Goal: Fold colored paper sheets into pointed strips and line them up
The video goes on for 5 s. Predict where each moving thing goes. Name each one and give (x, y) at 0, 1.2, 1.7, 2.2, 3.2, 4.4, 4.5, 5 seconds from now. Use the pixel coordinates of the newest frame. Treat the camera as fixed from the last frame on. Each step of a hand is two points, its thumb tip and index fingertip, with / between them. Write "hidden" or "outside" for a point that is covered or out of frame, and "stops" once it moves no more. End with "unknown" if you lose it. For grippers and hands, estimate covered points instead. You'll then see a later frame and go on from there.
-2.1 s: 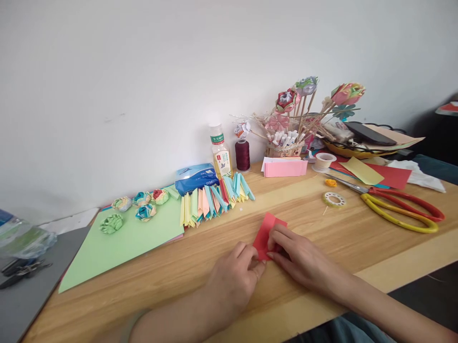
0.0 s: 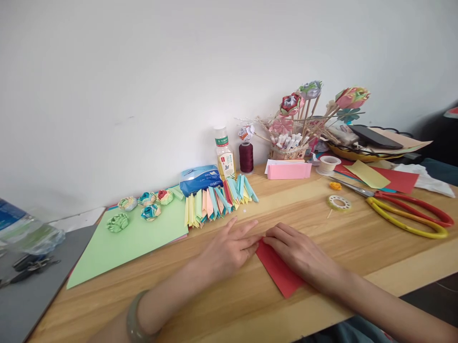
red paper sheet: (280, 268) (276, 262) (256, 234) (253, 231) (254, 232) (248, 263) (247, 264) (261, 252)
left hand: (255, 250)/(266, 246) (239, 240)/(263, 234) (250, 262)/(256, 254) (251, 263)/(256, 260) (254, 256)/(257, 260) (244, 244)/(248, 245) stops
right hand: (270, 245)/(262, 246) (302, 274)/(293, 281) (268, 246)/(268, 252) (263, 241)/(266, 246) (266, 237)/(263, 236) (260, 242)/(262, 240) (255, 241)/(259, 232) (260, 228)/(249, 217)

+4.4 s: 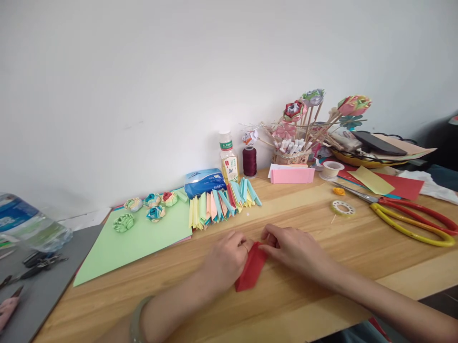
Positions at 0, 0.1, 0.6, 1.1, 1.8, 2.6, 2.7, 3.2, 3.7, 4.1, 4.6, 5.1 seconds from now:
red paper sheet: (251, 267) (251, 268) (264, 256) (265, 257) (263, 258) (264, 258) (263, 253) (260, 245) (259, 244) (261, 245) (262, 243) (262, 247)
left hand: (247, 247)/(252, 249) (248, 247)/(251, 248) (250, 245)/(252, 250) (248, 245)/(254, 245) (243, 246)/(258, 244) (245, 248)/(255, 243) (245, 249)/(251, 242) (249, 255)/(249, 250) (247, 250)/(247, 252) (246, 250)/(248, 253) (248, 250)/(249, 258) (253, 260)/(252, 263)
right hand: (264, 245)/(265, 244) (258, 245)/(262, 235) (264, 232)/(252, 220) (261, 234)/(253, 237) (259, 242)/(256, 244) (273, 241)/(262, 243) (283, 234)/(273, 236) (280, 252)/(275, 253) (280, 251)/(279, 256) (283, 251)/(275, 251) (282, 251)/(281, 257) (281, 246)/(282, 255)

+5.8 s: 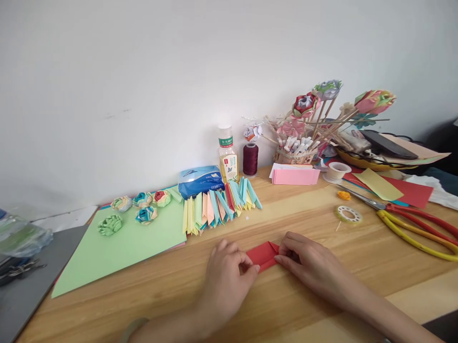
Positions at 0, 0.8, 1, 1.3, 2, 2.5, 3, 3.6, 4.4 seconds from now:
red paper sheet: (261, 256) (261, 255) (265, 256) (264, 255) (262, 253) (261, 274) (265, 262) (265, 258) (261, 256)
left hand: (255, 264)/(252, 273) (250, 264)/(248, 271) (254, 262)/(255, 260) (261, 274)/(269, 267) (238, 255)/(244, 253) (256, 272)/(261, 261) (246, 258)/(249, 266) (247, 260)/(251, 268) (245, 258)/(247, 267)
right hand: (279, 254)/(284, 262) (280, 254)/(285, 260) (281, 253)/(285, 255) (284, 253)/(287, 257) (283, 290)/(271, 275) (276, 275)/(263, 268) (284, 267)/(281, 261) (283, 264)/(279, 264) (277, 249)/(281, 259)

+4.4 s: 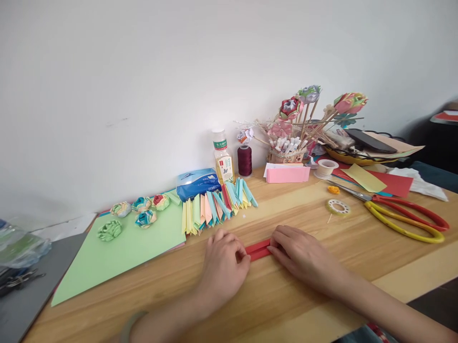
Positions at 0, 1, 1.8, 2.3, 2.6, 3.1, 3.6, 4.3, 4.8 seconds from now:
left hand: (243, 253)/(245, 262) (251, 258)/(264, 256) (251, 282)/(258, 270) (252, 282)/(260, 270) (246, 274)/(256, 272) (253, 261)/(257, 267) (247, 254)/(250, 261) (248, 255)/(267, 254) (252, 267)/(263, 255)
right hand: (272, 243)/(277, 253) (282, 257)/(267, 249) (286, 292)/(263, 254) (286, 276)/(262, 249) (285, 287)/(261, 251) (272, 252)/(264, 256) (269, 242)/(265, 249) (263, 243)/(267, 243) (272, 238)/(278, 238)

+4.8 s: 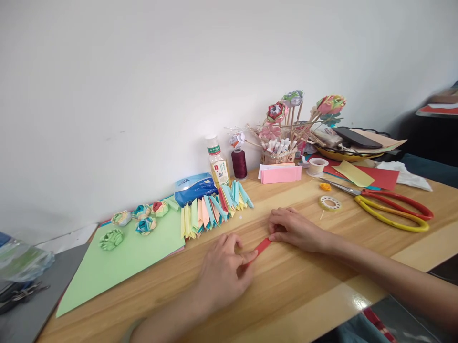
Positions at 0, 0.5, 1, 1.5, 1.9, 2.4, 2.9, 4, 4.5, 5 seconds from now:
red paper sheet: (260, 248) (254, 249) (253, 247) (255, 253) (259, 259) (267, 263) (268, 253) (237, 218) (237, 215) (222, 197)
pink paper sheet: (281, 175) (281, 175) (281, 175) (281, 175) (281, 175) (281, 175) (281, 175) (277, 173) (279, 172) (272, 210)
left hand: (249, 266)/(260, 253) (245, 255)/(252, 236) (249, 249)/(243, 241) (253, 256)/(249, 243) (258, 259)/(259, 260) (262, 259)/(265, 271) (250, 253)/(255, 262) (241, 244)/(239, 254) (234, 237)/(242, 222) (224, 217)/(226, 207)
right hand: (267, 236)/(273, 237) (274, 244)/(272, 247) (267, 250)/(262, 251) (266, 254)/(278, 266) (265, 260)/(269, 272) (279, 262)/(284, 279) (284, 248)/(295, 267) (282, 169)/(282, 167) (285, 160)/(282, 163) (302, 187)/(295, 187)

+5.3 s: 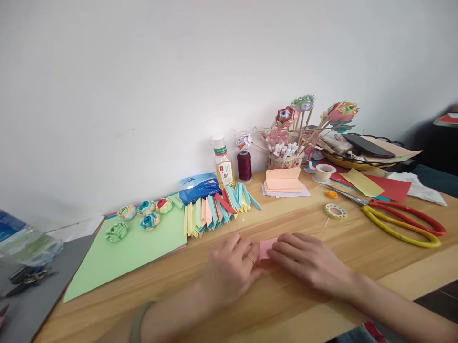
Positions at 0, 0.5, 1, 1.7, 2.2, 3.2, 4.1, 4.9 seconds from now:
pink paper sheet: (268, 249) (261, 264) (259, 273) (262, 274) (264, 276) (264, 265) (267, 261) (268, 263)
left hand: (265, 266)/(258, 246) (253, 279)/(260, 286) (244, 280)/(250, 277) (244, 282)/(247, 287) (244, 281)/(247, 286) (245, 265)/(245, 268) (246, 266)/(245, 270) (243, 267)/(247, 256)
right hand: (280, 259)/(270, 257) (282, 263)/(275, 267) (282, 261)/(274, 249) (281, 262)/(276, 257) (284, 263)/(272, 257) (281, 254)/(282, 252) (281, 247)/(280, 258) (286, 250)/(288, 263)

